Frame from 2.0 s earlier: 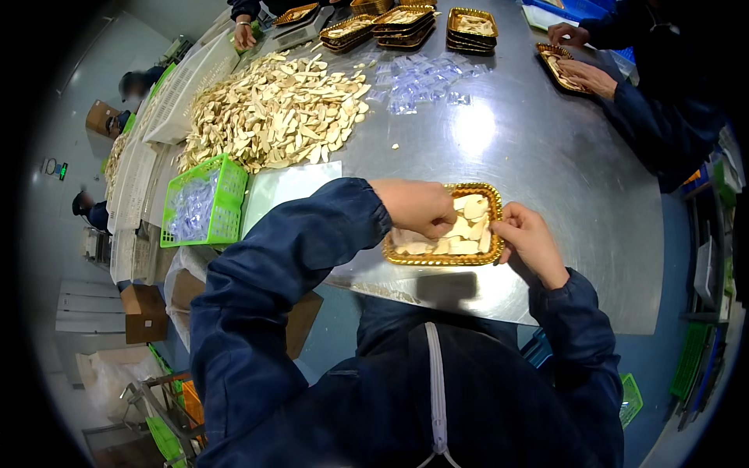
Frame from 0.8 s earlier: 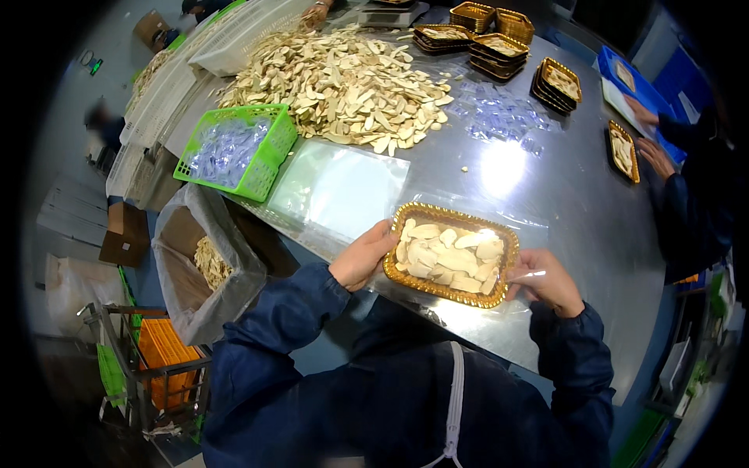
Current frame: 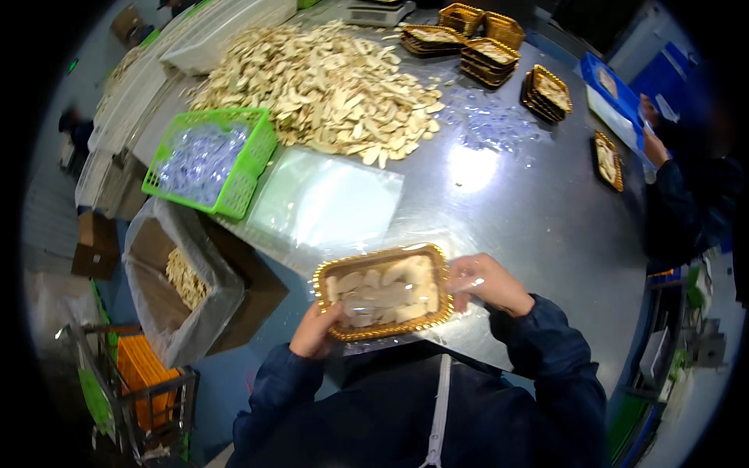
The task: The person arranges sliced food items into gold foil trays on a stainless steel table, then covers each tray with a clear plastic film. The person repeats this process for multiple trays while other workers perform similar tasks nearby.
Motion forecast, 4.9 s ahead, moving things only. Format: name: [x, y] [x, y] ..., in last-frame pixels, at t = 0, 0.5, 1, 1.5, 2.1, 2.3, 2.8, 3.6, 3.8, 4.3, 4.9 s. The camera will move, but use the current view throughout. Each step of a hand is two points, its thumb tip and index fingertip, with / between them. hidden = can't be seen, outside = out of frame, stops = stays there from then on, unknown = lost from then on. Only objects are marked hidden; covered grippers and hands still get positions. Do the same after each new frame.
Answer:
gold foil tray of slices: [383, 291] [330, 268] [346, 263] [379, 263] [421, 282] [445, 295] [553, 259] hidden hidden hidden [579, 253]
clear plastic bag: [389, 291] [332, 267] [350, 262] [384, 262] [430, 283] [454, 298] [555, 267] hidden hidden hidden [586, 261]
small blue-printed desiccant packet: hidden [486, 129] [491, 135] [501, 192] [507, 279] hidden hidden hidden hidden hidden hidden
gold foil tray of slices: [550, 89] [550, 89] [550, 89] [550, 89] [550, 89] [550, 89] [550, 89] [550, 89] [547, 91] [527, 100] [473, 305]
left hand: [338, 305]/[346, 293] [291, 294]/[296, 273] [305, 287]/[313, 269] [334, 282]/[345, 264] [374, 286]/[386, 271] [404, 280]/[413, 271] [440, 250]/[452, 245] [440, 230]/[464, 228] [441, 232]/[467, 230] [444, 233]/[468, 220] [433, 299]/[447, 282]
right hand: [445, 283]/[448, 291] [482, 133]/[492, 120] [498, 145]/[495, 136] [508, 193]/[501, 187] [531, 270]/[497, 263] [522, 305]/[505, 304] [578, 305]/[570, 300] [569, 116]/[567, 118] [559, 111]/[557, 110] [562, 128]/[557, 127] [512, 283]/[505, 278]

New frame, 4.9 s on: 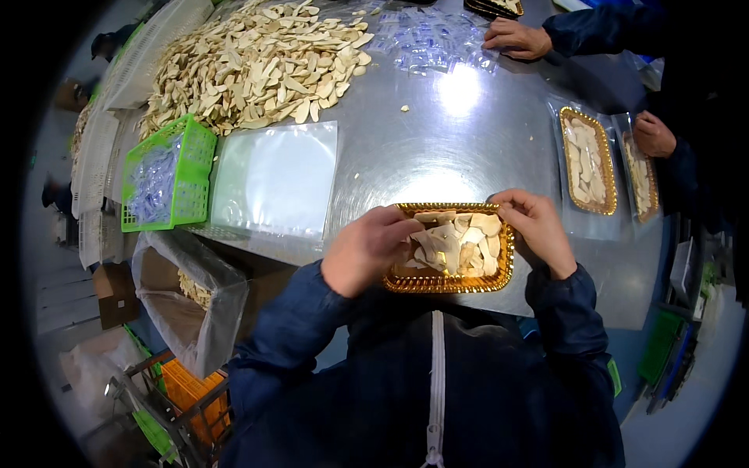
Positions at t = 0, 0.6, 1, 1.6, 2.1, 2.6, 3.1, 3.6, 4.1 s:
gold foil tray of slices: [448, 247] [455, 244] [460, 245] [465, 242] [463, 245] [448, 247] [423, 258] stops
left hand: [404, 247]/[416, 224] [387, 241]/[390, 227] [434, 267]/[444, 242] [463, 245]/[451, 233] [409, 238]/[402, 228] [393, 244]/[389, 221] [399, 260]/[402, 245] [380, 253]/[383, 232] [353, 222]/[387, 205]
right hand: [501, 208]/[493, 205] [496, 209]/[489, 205] [497, 205]/[489, 201] [497, 202]/[489, 199] [516, 197]/[514, 187] [465, 242]/[477, 238] [485, 245]/[471, 218] [479, 235]/[479, 234] [438, 227]/[438, 209]

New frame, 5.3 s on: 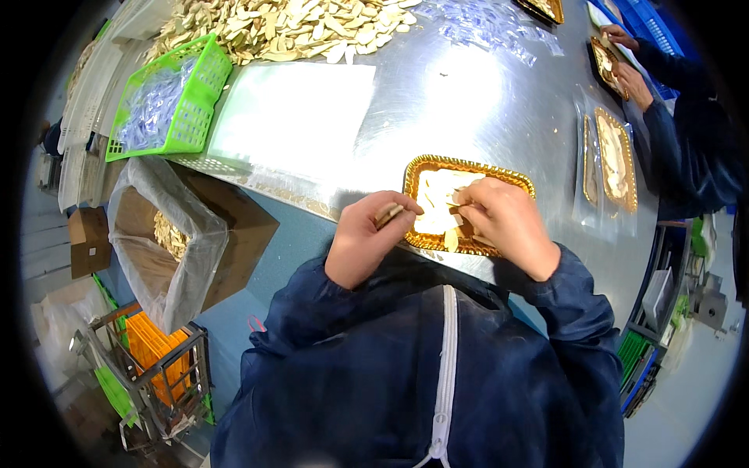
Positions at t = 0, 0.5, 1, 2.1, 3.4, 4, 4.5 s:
wide pale root slice: hidden hidden [385, 209] [410, 237] [420, 239] [410, 230] [427, 243]
left hand: [411, 216]/[414, 209] [420, 221]/[419, 209] [392, 209]/[391, 202] [411, 234]/[422, 220] [414, 234]/[432, 217] [411, 230]/[423, 213] [429, 248]/[430, 232]
right hand: [463, 212]/[462, 203] [471, 219]/[472, 207] [478, 184]/[482, 180] [462, 186]/[465, 176] [469, 235]/[472, 225] [455, 239]/[460, 233] [507, 231]/[511, 228]

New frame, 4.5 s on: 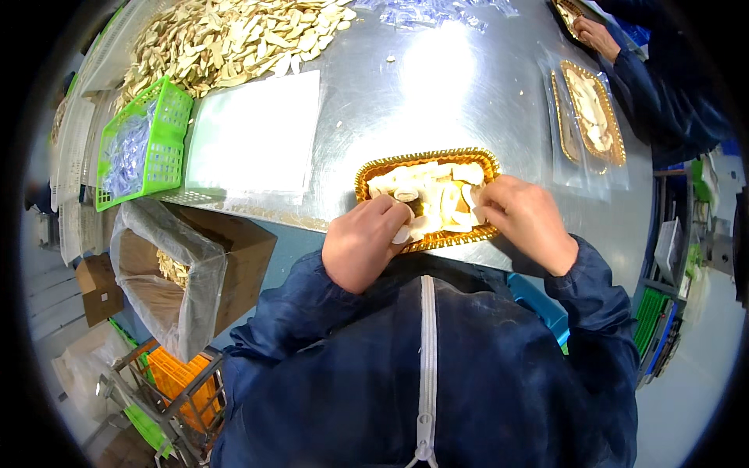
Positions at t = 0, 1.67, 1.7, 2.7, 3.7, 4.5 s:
wide pale root slice: [401, 234] [433, 252] [439, 251] [435, 237] [401, 262] [391, 245]
left hand: [404, 239]/[401, 223] [427, 247]/[444, 226] [432, 248]/[448, 226] [424, 234]/[442, 205] [405, 262]/[402, 243] [398, 243]/[403, 216]
right hand: [483, 208]/[488, 204] [502, 198]/[501, 185] [506, 200]/[506, 187] [474, 188]/[482, 182] [441, 187]/[450, 184] [449, 190]/[457, 184]

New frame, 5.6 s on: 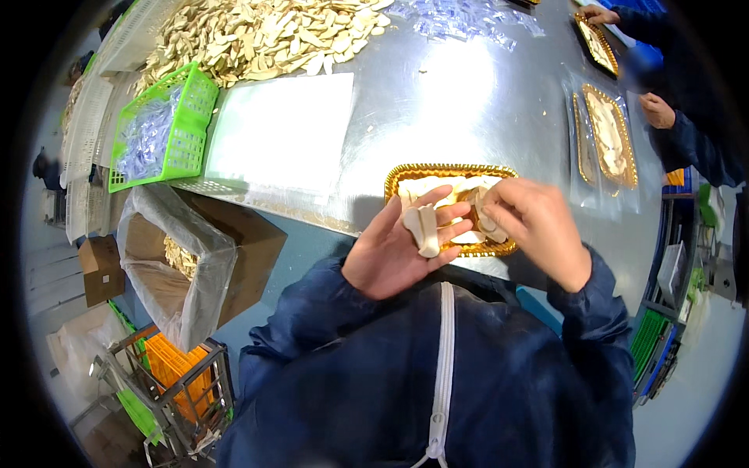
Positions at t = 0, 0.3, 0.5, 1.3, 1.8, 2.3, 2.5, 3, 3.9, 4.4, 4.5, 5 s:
long pale root slice: [428, 230] [446, 222] [452, 238] hidden hidden hidden hidden hidden hidden hidden hidden hidden
wide pale root slice: [413, 222] [428, 217] [437, 226] [370, 227] [429, 250] [450, 237] [460, 229] hidden hidden hidden hidden hidden
left hand: [393, 192]/[451, 190] [408, 189]/[457, 174] [445, 224]/[472, 208] [379, 221]/[399, 204] [425, 257]/[442, 241] [439, 238]/[456, 244] [456, 247]/[465, 255] [422, 253]/[429, 210] [456, 288]/[465, 215] [455, 287]/[463, 215] [455, 287]/[463, 214] [448, 287]/[459, 218]
right hand: [488, 208]/[496, 206] [458, 245]/[468, 226] [472, 233]/[467, 212] [482, 226]/[487, 215] [476, 232]/[471, 213] [467, 248]/[472, 232] [463, 238]/[464, 227] [460, 220]/[462, 204] [490, 228]/[498, 213] stops

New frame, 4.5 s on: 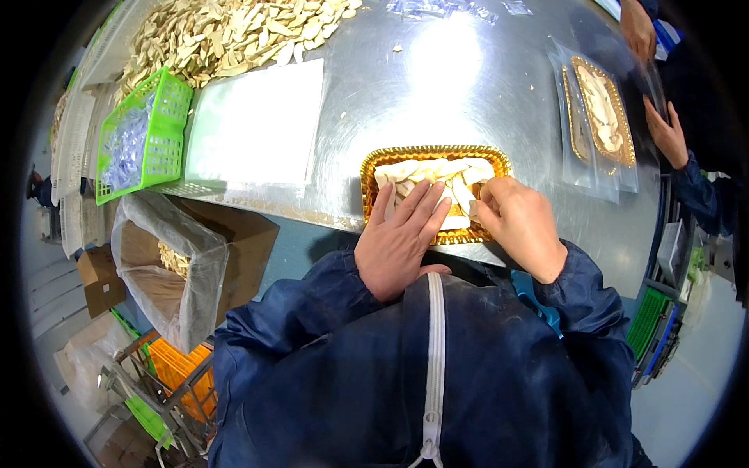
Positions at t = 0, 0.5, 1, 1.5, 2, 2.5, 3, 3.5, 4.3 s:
clear plastic bag: [256, 123] [256, 123] [256, 123] [256, 123] [256, 123] [256, 123] [256, 123] [251, 139] [298, 102]
left hand: [444, 274]/[448, 198] [436, 275]/[444, 203] [429, 273]/[434, 203] [423, 274]/[436, 206] [415, 276]/[416, 200] [426, 271]/[431, 200] [345, 235]/[307, 159] [270, 185]/[279, 165] [364, 159]/[382, 102]
right hand: [478, 204]/[489, 199] [482, 208]/[487, 199] [468, 215]/[474, 215] [480, 204]/[481, 199] [480, 195]/[486, 192] [462, 177]/[460, 168] [519, 145]/[518, 137] [489, 107]/[488, 103] [388, 80]/[401, 91]

